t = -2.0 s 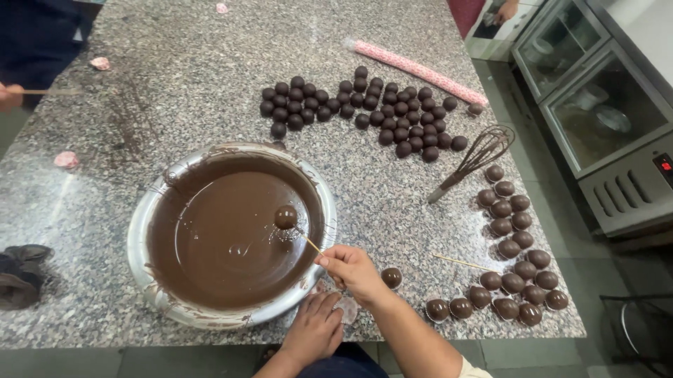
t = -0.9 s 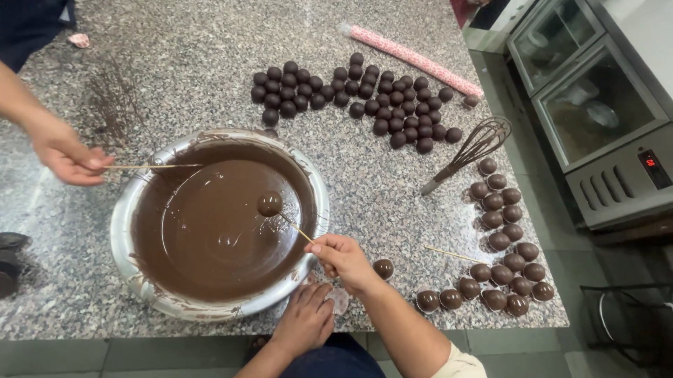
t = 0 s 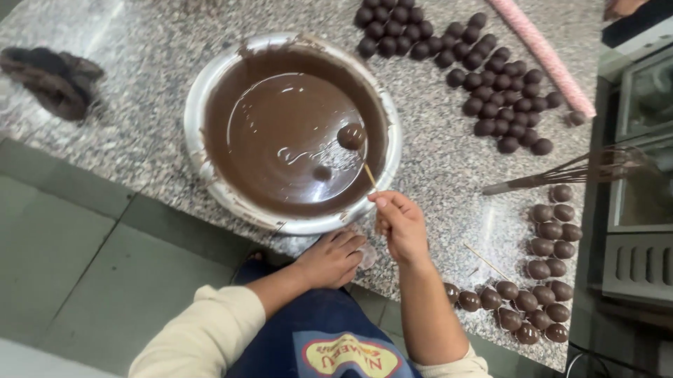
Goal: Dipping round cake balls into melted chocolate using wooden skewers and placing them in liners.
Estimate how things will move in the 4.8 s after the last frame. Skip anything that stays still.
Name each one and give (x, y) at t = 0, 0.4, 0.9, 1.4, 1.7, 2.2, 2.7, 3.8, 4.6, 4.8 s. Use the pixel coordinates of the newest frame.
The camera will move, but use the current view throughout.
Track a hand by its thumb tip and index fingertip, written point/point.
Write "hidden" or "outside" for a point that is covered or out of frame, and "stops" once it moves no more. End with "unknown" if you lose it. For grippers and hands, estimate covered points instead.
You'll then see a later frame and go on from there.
chocolate-coated cake ball: (351, 135) (354, 144) (336, 145) (335, 146) (338, 143) (337, 143) (339, 148) (351, 152) (351, 148) (363, 147)
wooden skewer: (369, 174) (371, 178) (357, 181) (355, 181) (358, 180) (357, 178) (360, 187) (366, 189) (367, 190) (376, 187)
pink paper liner: (366, 255) (366, 259) (362, 259) (357, 259) (353, 261) (354, 260) (370, 260) hidden hidden (376, 261)
left hand: (354, 271)/(358, 256) (352, 272)/(356, 258) (347, 277)/(349, 262) (344, 277)/(347, 262) (343, 275)/(343, 263) (348, 282)/(350, 262) (362, 285)/(366, 263) stops
right hand: (382, 201)/(373, 200) (383, 202)/(375, 202) (371, 211)/(362, 207) (370, 209)/(360, 207) (371, 209)/(361, 206) (372, 205)/(362, 201) (374, 212)/(364, 209) (374, 214)/(365, 213) (378, 216)/(368, 213) (386, 216)/(377, 213)

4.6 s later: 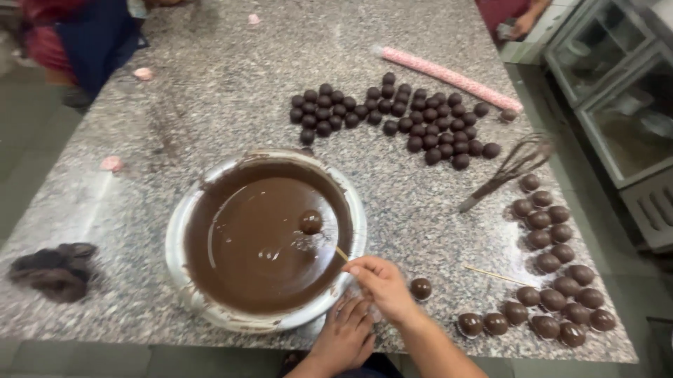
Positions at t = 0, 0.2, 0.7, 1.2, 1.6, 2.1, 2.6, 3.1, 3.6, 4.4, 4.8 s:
chocolate-coated cake ball: (310, 222) (321, 216) (322, 212) (318, 223) (311, 214) (315, 218) (318, 222) (323, 211) (329, 208) (328, 220) (323, 227)
wooden skewer: (339, 251) (345, 245) (344, 243) (342, 252) (339, 244) (340, 249) (341, 251) (344, 243) (351, 241) (350, 249) (346, 256)
pink paper liner: hidden (374, 313) (373, 327) (367, 331) (371, 316) (375, 321) hidden hidden hidden hidden hidden
left hand: (372, 339)/(370, 314) (373, 339)/(371, 318) (375, 349)/(373, 325) (374, 354)/(371, 330) (375, 341)/(370, 320) (377, 343)/(375, 317) (379, 341)/(374, 310) (378, 334)/(373, 304) (380, 332)/(376, 303) (377, 332)/(374, 306) (377, 332)/(372, 313)

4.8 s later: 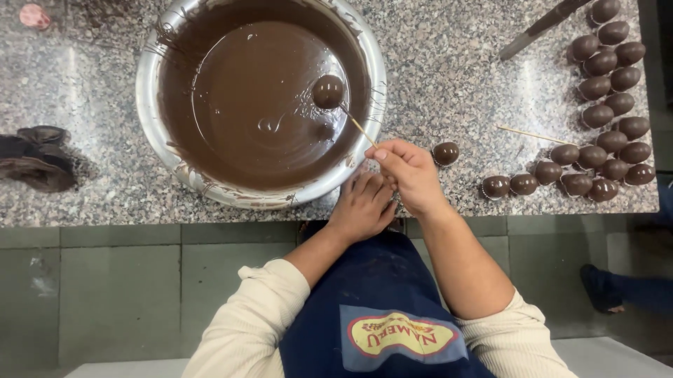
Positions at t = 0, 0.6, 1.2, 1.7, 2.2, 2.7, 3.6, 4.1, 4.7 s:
chocolate-coated cake ball: (327, 91) (410, 145) (387, 181) (385, 182) (382, 182) (382, 183) (381, 185) (390, 184) (497, 160)
wooden skewer: (360, 127) (439, 186) (409, 211) (405, 213) (404, 218) (403, 220) (404, 220) (413, 222) (509, 213)
pink paper liner: hidden (394, 177) (394, 177) (394, 177) (390, 183) (386, 187) (386, 187) (396, 186) (513, 160)
left hand: (394, 205)/(390, 187) (387, 211)/(375, 214) (383, 212)/(371, 216) (384, 212)/(372, 215) (382, 214)/(386, 198) (383, 213)/(382, 200) (382, 213)/(380, 205) (381, 214)/(380, 206) (377, 206)/(378, 198)
right hand: (380, 153)/(371, 156) (456, 212)/(445, 211) (425, 233)/(417, 234) (418, 233)/(410, 234) (419, 241)/(410, 242) (420, 245)/(413, 249) (424, 248)/(415, 250) (434, 251)/(424, 253) (519, 243)/(505, 242)

